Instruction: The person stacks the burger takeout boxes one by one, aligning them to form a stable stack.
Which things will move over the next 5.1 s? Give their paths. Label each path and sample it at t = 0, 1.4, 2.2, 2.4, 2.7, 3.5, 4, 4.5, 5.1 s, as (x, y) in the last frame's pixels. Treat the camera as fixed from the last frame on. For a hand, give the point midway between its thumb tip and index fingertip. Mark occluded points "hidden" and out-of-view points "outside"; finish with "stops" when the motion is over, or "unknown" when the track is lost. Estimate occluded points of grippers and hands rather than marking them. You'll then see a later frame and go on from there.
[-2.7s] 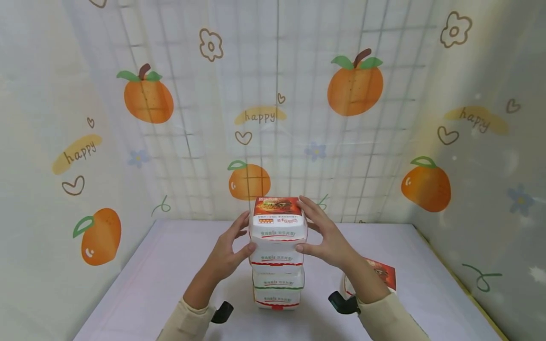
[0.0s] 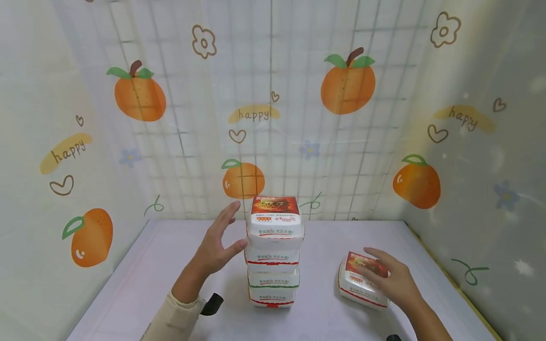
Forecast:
red and white burger box: (364, 280) (365, 280) (365, 280) (364, 280) (365, 270) (367, 243) (366, 226) (363, 197) (330, 184)
right hand: (374, 254) (385, 278) (382, 278) (382, 276) (382, 264) (390, 236) (385, 222) (377, 196) (350, 186)

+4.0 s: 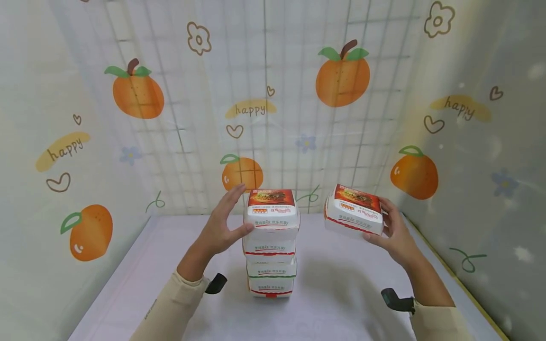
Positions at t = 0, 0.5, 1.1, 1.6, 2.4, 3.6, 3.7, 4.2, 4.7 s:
red and white burger box: (354, 210) (346, 184) (317, 176) (309, 176) (291, 176) (272, 179) stops
left hand: (269, 203) (273, 198) (270, 190) (272, 187) (275, 180) (269, 182) stops
right hand: (381, 212) (373, 187) (345, 177) (337, 174) (320, 174) (307, 177) stops

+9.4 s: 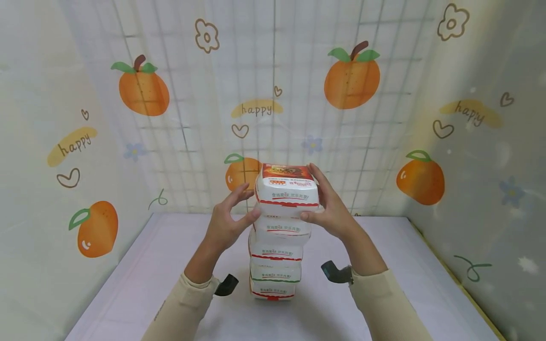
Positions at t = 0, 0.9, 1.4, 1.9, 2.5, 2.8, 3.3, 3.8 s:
red and white burger box: (288, 190) (279, 189) (279, 190) (276, 188) (280, 188) (283, 190) stops

